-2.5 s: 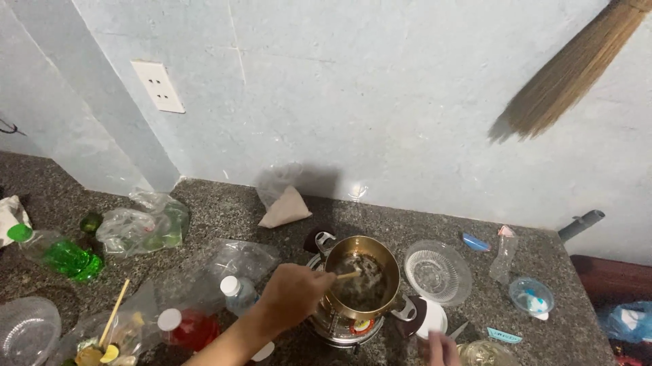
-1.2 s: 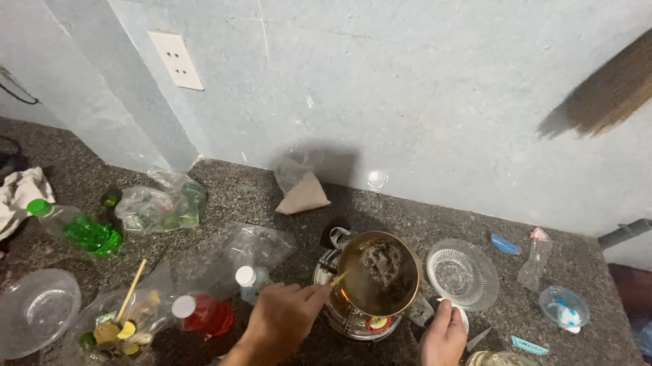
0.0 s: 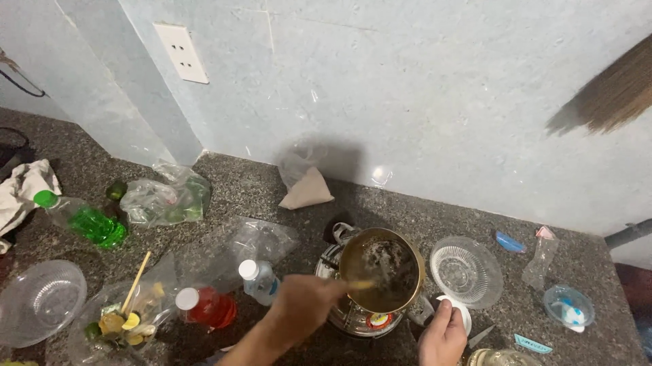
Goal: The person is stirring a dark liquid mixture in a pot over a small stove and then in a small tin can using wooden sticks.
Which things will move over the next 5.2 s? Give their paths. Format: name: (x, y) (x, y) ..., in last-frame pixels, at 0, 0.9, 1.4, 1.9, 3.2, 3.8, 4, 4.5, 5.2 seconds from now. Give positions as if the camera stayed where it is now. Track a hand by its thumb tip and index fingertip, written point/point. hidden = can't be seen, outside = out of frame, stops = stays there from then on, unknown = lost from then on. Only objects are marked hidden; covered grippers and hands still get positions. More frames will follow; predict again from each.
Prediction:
pair of wooden chopsticks: (356, 286) (349, 266) (353, 293) (361, 273) (356, 297) (345, 271) (352, 281) (347, 272) (348, 282)
left hand: (347, 287)/(358, 279) (336, 278)/(338, 271) (336, 286)/(353, 293) (330, 269)/(374, 267) (339, 293)/(352, 292) (312, 274)/(355, 263) (325, 277)/(366, 276) (310, 278)/(353, 267) (320, 284)/(350, 281)

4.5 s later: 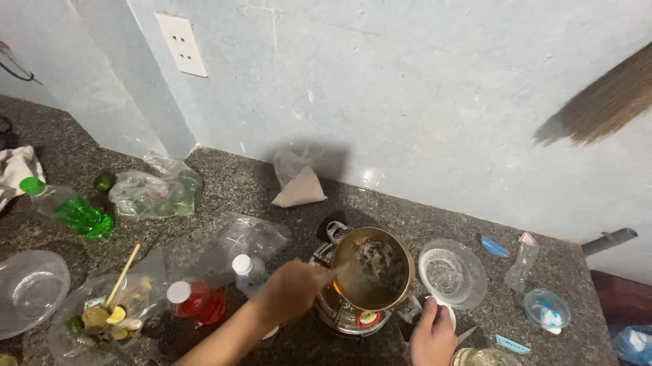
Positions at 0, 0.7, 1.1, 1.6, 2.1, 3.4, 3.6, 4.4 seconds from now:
pair of wooden chopsticks: (340, 269) (341, 279) (346, 294) (344, 266) (347, 294) (346, 258) (335, 261) (326, 282)
left hand: (304, 274)/(346, 265) (313, 281)/(343, 279) (322, 285)/(353, 290) (320, 269)/(352, 263) (326, 291)/(351, 291) (327, 269)/(337, 265) (320, 271)/(322, 272) (300, 304)/(308, 289)
right hand: (434, 298)/(427, 321) (432, 299)/(427, 318) (434, 303)/(431, 325) (432, 308)/(432, 320) (432, 310)/(429, 330) (430, 312)/(430, 341) (434, 317)/(429, 337) (434, 336)/(424, 350)

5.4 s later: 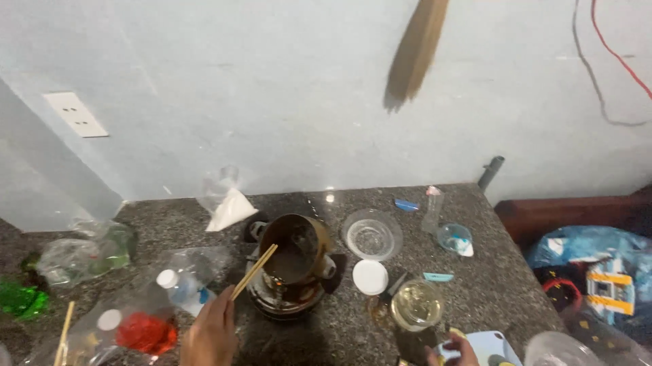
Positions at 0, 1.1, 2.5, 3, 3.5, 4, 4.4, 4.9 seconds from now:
pair of wooden chopsticks: (254, 270) (412, 305) (420, 303) (411, 298) (412, 286) (419, 299) (421, 302) (421, 307)
left hand: (233, 304)/(234, 287) (406, 315)/(399, 320) (408, 318)/(404, 335) (392, 308)/(390, 327) (398, 304)/(393, 302) (405, 311)/(399, 309) (412, 305)/(397, 319) (408, 320)/(406, 334)
right hand: (428, 347)/(448, 335) (419, 323)/(430, 281) (419, 324)/(422, 275) stops

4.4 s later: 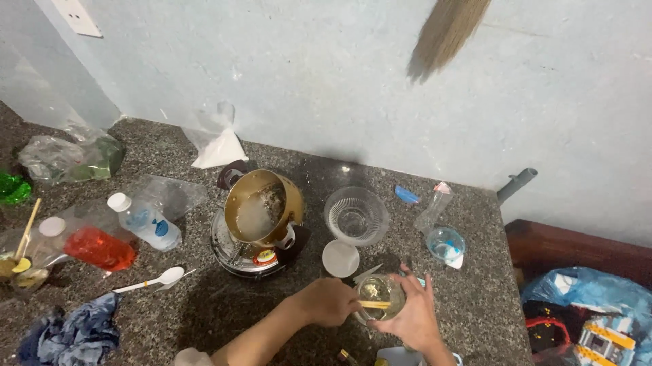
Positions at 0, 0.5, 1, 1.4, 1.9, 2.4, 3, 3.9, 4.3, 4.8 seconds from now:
pair of wooden chopsticks: (373, 304) (375, 308) (377, 300) (389, 291) (366, 294) (376, 288) (371, 302) (376, 309) (379, 310) (380, 303)
left hand: (362, 305)/(342, 313) (356, 317)/(348, 331) (348, 314)/(347, 329) (354, 300)/(350, 306) (345, 304)/(332, 302) (346, 288)/(363, 279) (354, 307)/(341, 312) (359, 314)/(347, 316) (368, 314)/(364, 328) (361, 324)/(362, 321)
right hand: (365, 326)/(390, 276) (367, 324)/(389, 275) (363, 315)/(403, 267) (376, 348)/(438, 308) (384, 345)/(434, 312) (364, 313)/(396, 281) (359, 314)/(391, 278) (361, 310)/(396, 280) (368, 308)/(397, 280) (364, 304)/(394, 277)

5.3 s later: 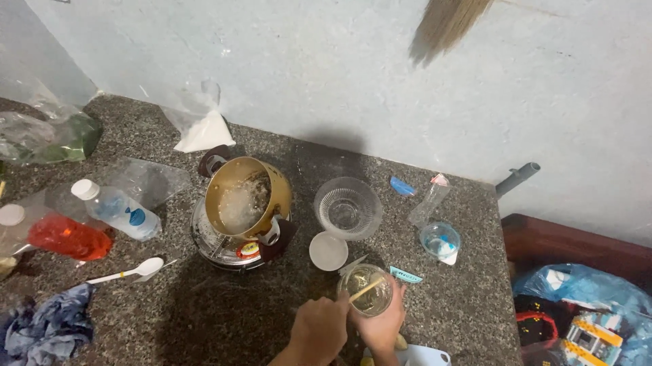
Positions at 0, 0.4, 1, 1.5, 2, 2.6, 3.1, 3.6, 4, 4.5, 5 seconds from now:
pair of wooden chopsticks: (366, 290) (352, 290) (358, 292) (364, 296) (360, 290) (360, 282) (364, 279) (370, 286) (363, 289) (361, 285) (366, 285)
left hand: (341, 310)/(343, 295) (332, 296)/(316, 317) (328, 293)/(323, 297) (346, 289)/(326, 306) (341, 294)/(333, 293) (331, 293)/(330, 296) (333, 275)/(333, 280) (340, 291)/(350, 281) (334, 306)/(332, 299) (339, 301)/(332, 296) (338, 287)/(335, 287)

